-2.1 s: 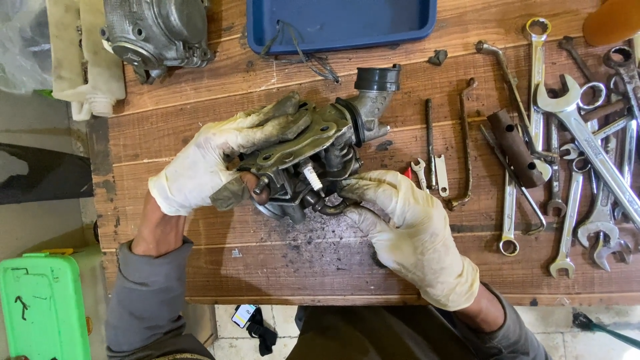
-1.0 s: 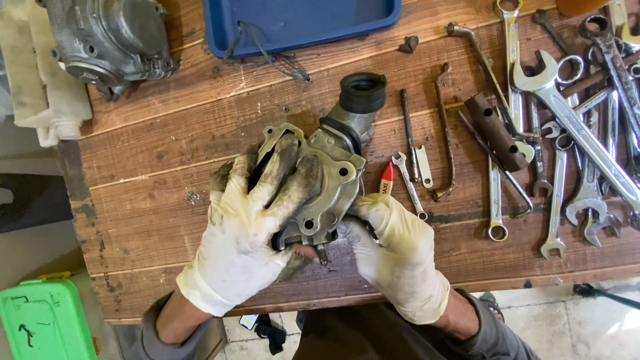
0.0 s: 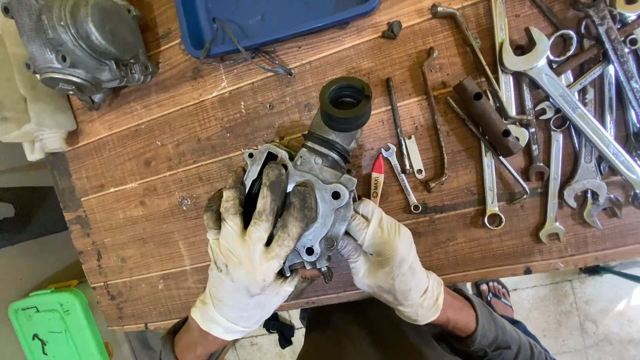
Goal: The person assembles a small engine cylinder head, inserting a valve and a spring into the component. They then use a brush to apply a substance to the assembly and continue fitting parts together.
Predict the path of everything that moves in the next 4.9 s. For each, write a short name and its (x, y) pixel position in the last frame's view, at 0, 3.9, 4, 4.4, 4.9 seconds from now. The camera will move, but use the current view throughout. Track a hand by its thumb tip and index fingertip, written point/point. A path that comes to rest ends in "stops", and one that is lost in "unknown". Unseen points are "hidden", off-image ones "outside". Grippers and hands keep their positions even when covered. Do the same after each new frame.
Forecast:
metal engine cylinder head: (305, 195) hidden (297, 195) (311, 190) (310, 156)
spark plug: hidden (390, 213) (395, 213) (419, 210) (445, 203)
right hand: (337, 238)/(329, 210) (398, 225)/(407, 213) (404, 222)/(413, 212) (425, 220)/(436, 208) (447, 218)/(469, 199)

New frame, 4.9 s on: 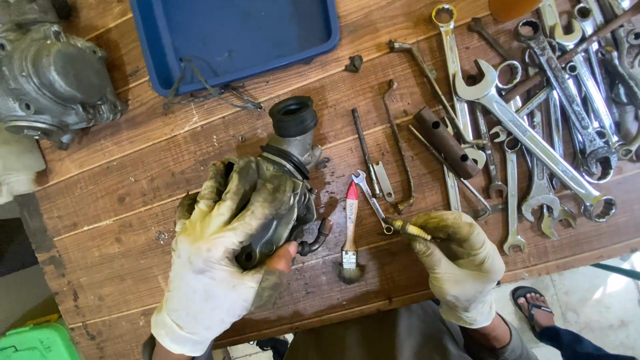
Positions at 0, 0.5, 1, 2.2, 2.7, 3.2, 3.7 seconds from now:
metal engine cylinder head: (275, 195) (266, 198) (238, 198) (215, 194) (211, 194) (219, 194) (222, 195)
spark plug: (408, 229) (408, 237) (399, 239) (400, 233) (398, 231) (372, 237) (363, 221)
left hand: (295, 247)/(274, 190) (267, 241)/(252, 175) (217, 215)/(207, 154) (196, 200)/(196, 155) (195, 197)/(201, 169) (198, 200)/(200, 159) (196, 194)/(190, 159)
right hand: (413, 241)/(431, 222) (415, 250)/(425, 231) (403, 248)/(412, 235) (403, 242)/(419, 226) (403, 241)/(419, 225) (385, 239)/(377, 224) (380, 234)/(377, 224)

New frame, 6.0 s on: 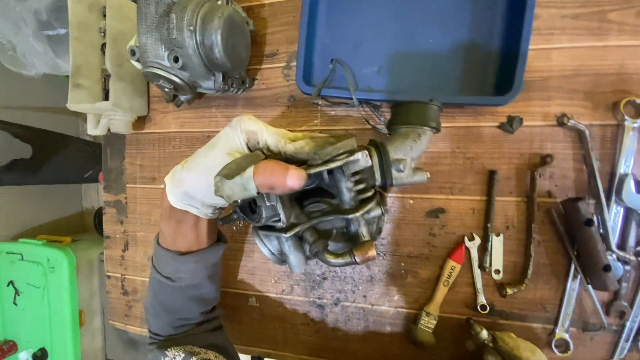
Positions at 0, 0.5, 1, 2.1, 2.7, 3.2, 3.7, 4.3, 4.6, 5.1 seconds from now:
metal engine cylinder head: (325, 200) (295, 189) (297, 187) (308, 295) (301, 302) (316, 285) (318, 290) (319, 275) stops
spark plug: hidden hidden hidden (317, 263) (337, 237) (403, 297) (409, 249) (427, 317) (417, 324) (416, 336)
left hand: (306, 180)/(338, 152) (281, 159)/(246, 168) (282, 150)/(254, 165) outside/(359, 318) (274, 345)/(187, 350) (281, 301)/(218, 248) (265, 344)/(225, 268) (277, 326)/(244, 269) (273, 322)/(240, 269) (274, 321)/(241, 268)

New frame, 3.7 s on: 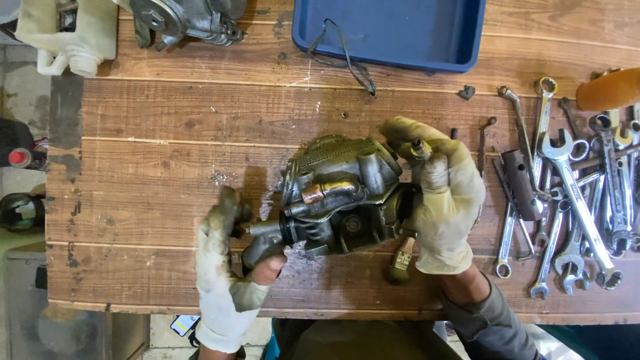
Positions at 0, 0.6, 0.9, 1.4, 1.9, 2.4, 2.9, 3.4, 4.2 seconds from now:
spark plug: (418, 149) (426, 216) (419, 221) (421, 225) (412, 222) (403, 227) (403, 228) (407, 248) (388, 257)
left hand: (278, 260)/(230, 195) (288, 246)/(252, 194) (283, 243)/(249, 194) (282, 245)/(248, 195) (275, 239)/(242, 186) (303, 236)/(262, 153) (322, 237)/(262, 191) (374, 261)/(370, 230) (363, 276)/(358, 247)
right hand: (435, 157)/(413, 133) (449, 219)/(461, 195) (439, 228)/(449, 200) (438, 230)/(451, 204) (429, 233)/(453, 210) (419, 237)/(440, 209) (420, 238)/(430, 214) (410, 263)/(436, 223) (403, 263)/(412, 237)

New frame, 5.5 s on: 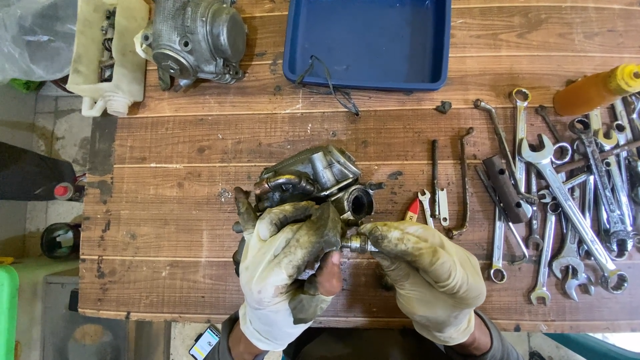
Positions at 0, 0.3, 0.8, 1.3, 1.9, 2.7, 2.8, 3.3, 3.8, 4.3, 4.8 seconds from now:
spark plug: (358, 243) (358, 245) (365, 250) (360, 249) (356, 250) (368, 248) (365, 250) (357, 254) (351, 259) (342, 272) (376, 254)
left hand: (336, 247)/(331, 223) (333, 245)/(335, 230) (336, 258)/(334, 232) (336, 256)/(337, 233) (342, 266)/(333, 230) (338, 259)/(336, 234) (337, 261)/(333, 236) (328, 276)/(321, 242) (329, 287)/(317, 248) (313, 284)/(312, 267) (300, 258)/(269, 177)
right hand: (374, 251)/(390, 242) (380, 264)/(392, 253) (380, 264)/(390, 233) (372, 258)/(382, 242) (373, 261)/(377, 243) (381, 261)/(385, 230) (384, 259)/(381, 232) (368, 262)/(362, 237) (364, 269)/(360, 244) (362, 277)/(359, 258) (390, 266)/(399, 242)

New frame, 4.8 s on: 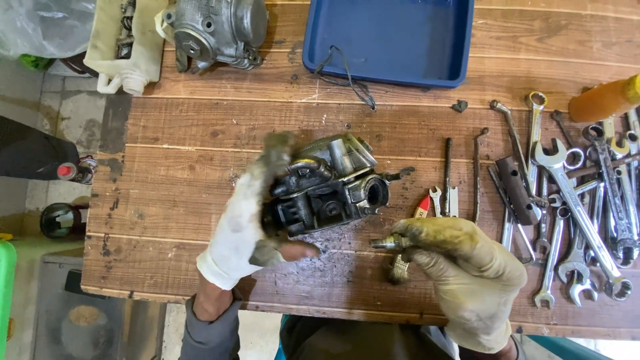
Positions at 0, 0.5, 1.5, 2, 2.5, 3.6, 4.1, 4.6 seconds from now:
metal engine cylinder head: (322, 188) (326, 188) (347, 202) (349, 203) (348, 200) stops
spark plug: (393, 243) (398, 242) (434, 249) (381, 231) (377, 228) (364, 224) stops
left hand: (314, 245)/(289, 161) (322, 239)/(303, 149) (370, 260)/(310, 197) (354, 253)/(329, 202) (376, 257)/(319, 200) (378, 263)/(320, 196) (377, 261)/(318, 195) (373, 261)/(319, 194)
right hand: (407, 255)/(418, 233) (406, 244)/(412, 206) (449, 261)/(469, 244) (388, 239)/(398, 227) (386, 235)/(396, 223) (370, 228)/(369, 215) (372, 225)/(366, 213) (366, 227)/(363, 213)

